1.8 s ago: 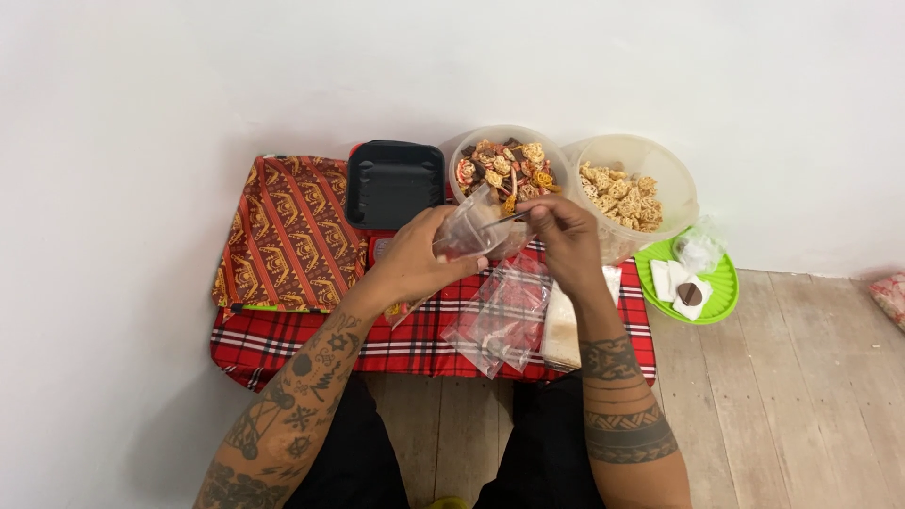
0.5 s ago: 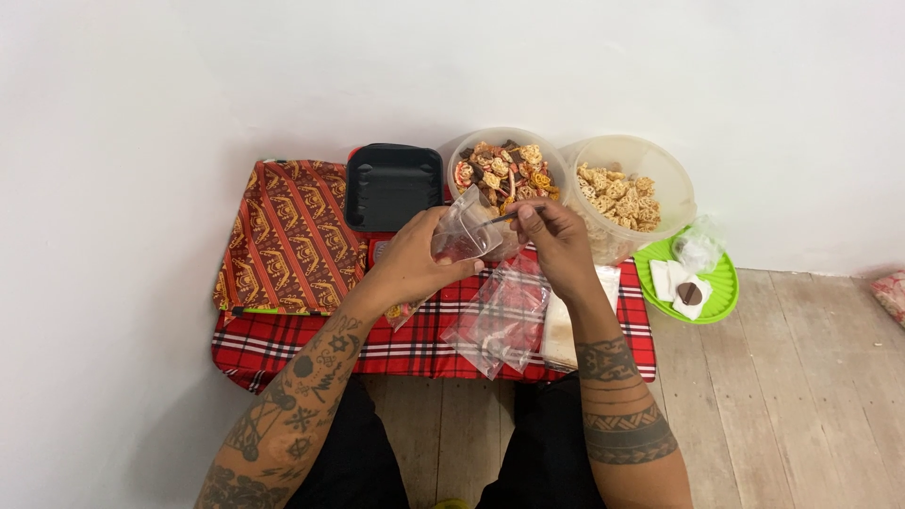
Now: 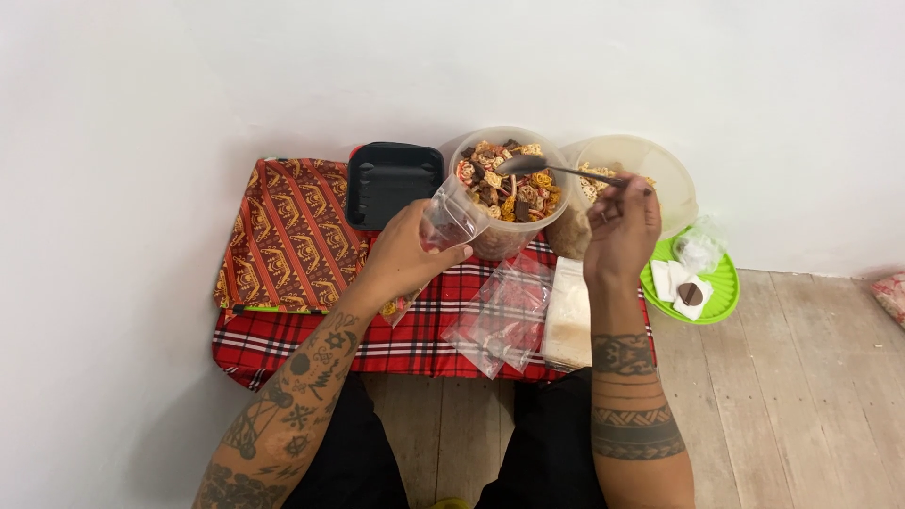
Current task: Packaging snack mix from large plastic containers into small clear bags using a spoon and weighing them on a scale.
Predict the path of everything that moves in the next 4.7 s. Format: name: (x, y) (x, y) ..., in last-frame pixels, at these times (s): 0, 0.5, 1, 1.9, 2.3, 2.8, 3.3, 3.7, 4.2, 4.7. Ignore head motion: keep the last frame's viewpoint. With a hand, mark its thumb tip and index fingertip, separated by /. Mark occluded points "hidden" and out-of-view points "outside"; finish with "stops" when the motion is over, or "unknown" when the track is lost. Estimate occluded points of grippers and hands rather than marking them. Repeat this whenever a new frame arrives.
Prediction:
metal spoon: (560, 170) (528, 204) (555, 200) (545, 201) stops
right hand: (640, 181)/(619, 177) (559, 190)/(551, 191) (581, 186)/(575, 184) (571, 197)/(563, 193) (568, 201)/(559, 197) (572, 196)/(564, 194) stops

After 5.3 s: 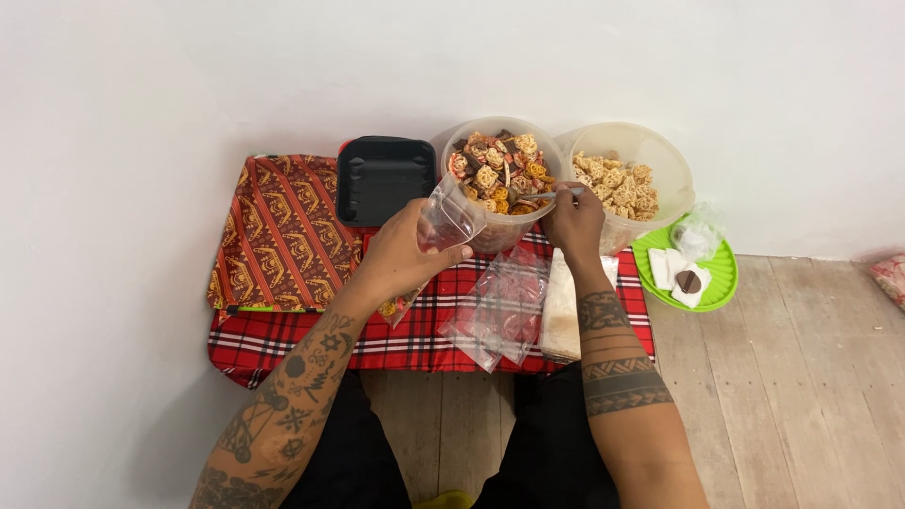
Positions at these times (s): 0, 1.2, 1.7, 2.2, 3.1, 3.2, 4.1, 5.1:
clear zip bag with snack mix: (438, 233) (441, 236) (444, 239) (444, 242) (429, 235) (427, 237) (404, 298) (413, 319)
metal spoon: (540, 195) (555, 188) (559, 188) (566, 181) (541, 186) (539, 188) (533, 259) (506, 289)
left hand: (468, 256)/(435, 208) (471, 260)/(438, 217) (473, 262)/(438, 220) (471, 268)/(437, 230) (457, 263)/(423, 220) (456, 271)/(425, 225) (404, 338)/(394, 297) (415, 345)/(398, 310)
right hand: (563, 190)/(554, 187) (588, 181)/(576, 180) (589, 181)/(578, 179) (607, 174)/(591, 173) (570, 171)/(566, 180) (570, 181)/(568, 185) (568, 235)/(559, 237) (529, 265)/(526, 267)

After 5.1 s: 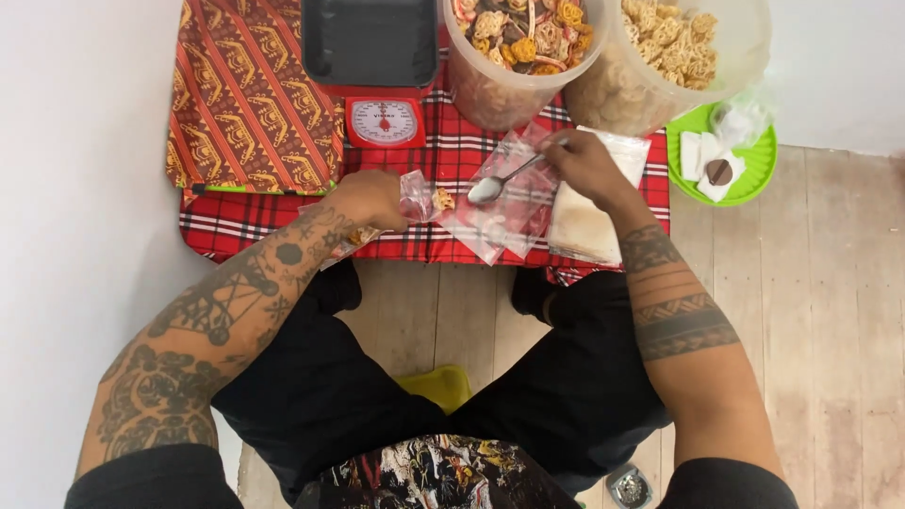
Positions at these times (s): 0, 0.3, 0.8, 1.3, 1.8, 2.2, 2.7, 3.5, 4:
clear zip bag with snack mix: (407, 202) (418, 207) (415, 190) (435, 188) (463, 131) (472, 101) (453, 87) (441, 81) (448, 78)
metal spoon: (515, 171) (481, 172) (510, 147) (499, 155) (522, 103) (605, 19) (545, 28) (570, 27) (568, 38)
pale round cracker piece: (443, 199) (443, 197) (458, 166) (459, 176) hidden hidden hidden hidden hidden
left hand: (410, 231)/(390, 192) (416, 237)/(404, 199) (412, 229)/(402, 181) (442, 228)/(435, 177) (490, 174)/(482, 99) (497, 134)/(476, 65) (500, 88)/(459, 39) (487, 75)/(439, 23) (493, 71)/(446, 19)
right hand: (544, 142)/(540, 145) (507, 149)/(500, 152) (547, 118)/(538, 123) (541, 123)/(531, 127) (546, 90)/(536, 79) (706, 5)/(674, 3) (585, 17)/(579, 17) (605, 9)/(595, 15) (597, 17)/(592, 24)

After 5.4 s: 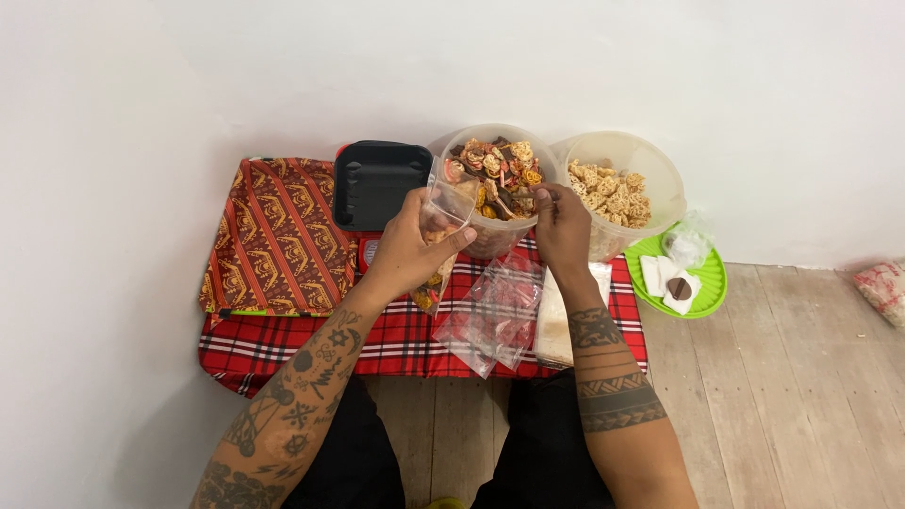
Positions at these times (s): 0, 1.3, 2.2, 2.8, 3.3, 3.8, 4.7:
metal spoon: (520, 205) (514, 196) (506, 209) (547, 196) (513, 203) (521, 204) (551, 193)
left hand: (475, 232)/(440, 195) (467, 232)/(431, 194) (467, 232)/(432, 196) (470, 253)/(439, 214) (469, 261)/(433, 221) (468, 261)/(434, 224) (470, 281)/(442, 239)
right hand: (540, 191)/(531, 188) (536, 189)/(528, 193) (534, 193)/(523, 196) (588, 190)/(573, 191) (523, 187)/(526, 188) (535, 194)/(525, 197) (592, 189)/(574, 191)

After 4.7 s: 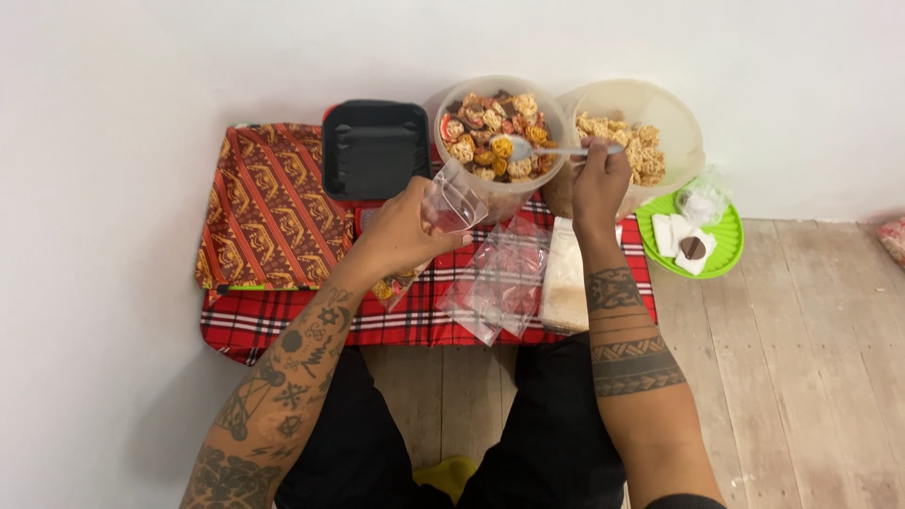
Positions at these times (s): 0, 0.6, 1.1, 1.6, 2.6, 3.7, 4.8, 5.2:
clear zip bag with snack mix: (441, 212) (447, 223) (447, 214) (448, 217) (450, 215) (419, 194) (465, 185) (472, 183)
metal spoon: (556, 150) (549, 171) (505, 178) (502, 183) (483, 195) (543, 165) (555, 172) (555, 172)
left hand: (468, 248)/(438, 205) (479, 257)/(440, 222) (483, 244)/(452, 193) (484, 242)/(451, 184) (486, 237)/(449, 180) (471, 196)/(411, 146) (468, 174)/(462, 161) (473, 189)/(460, 167)
right hand: (600, 144)/(581, 146) (597, 143)/(577, 153) (527, 175)/(518, 172) (531, 168)/(518, 169) (509, 181)/(504, 178) (575, 165)/(604, 152) (491, 177)/(466, 161) (480, 180)/(474, 168)

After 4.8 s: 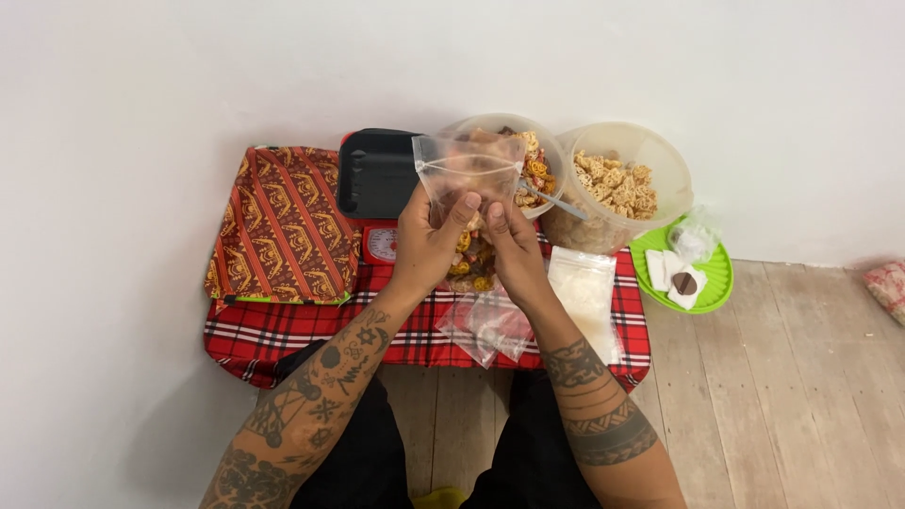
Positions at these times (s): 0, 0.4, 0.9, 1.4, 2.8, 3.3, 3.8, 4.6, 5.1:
clear zip bag with snack mix: (471, 206) (478, 205) (485, 203) (485, 208) (372, 117) (389, 148) (383, 145) (386, 159) (386, 159)
left hand: (475, 195)/(469, 184) (479, 209)/(467, 190) (479, 210)/(476, 195) (483, 214)/(478, 205) (377, 176)/(332, 142) (380, 185)/(352, 165) (402, 199)/(384, 183) (389, 302)/(377, 301) (381, 333)/(364, 340)
right hand: (495, 200)/(473, 186) (485, 202)/(479, 192) (495, 196)/(485, 207) (489, 203)/(483, 214) (396, 154)/(409, 122) (402, 187)/(409, 162) (483, 186)/(480, 188) (517, 308)/(519, 309) (531, 332)/(535, 335)

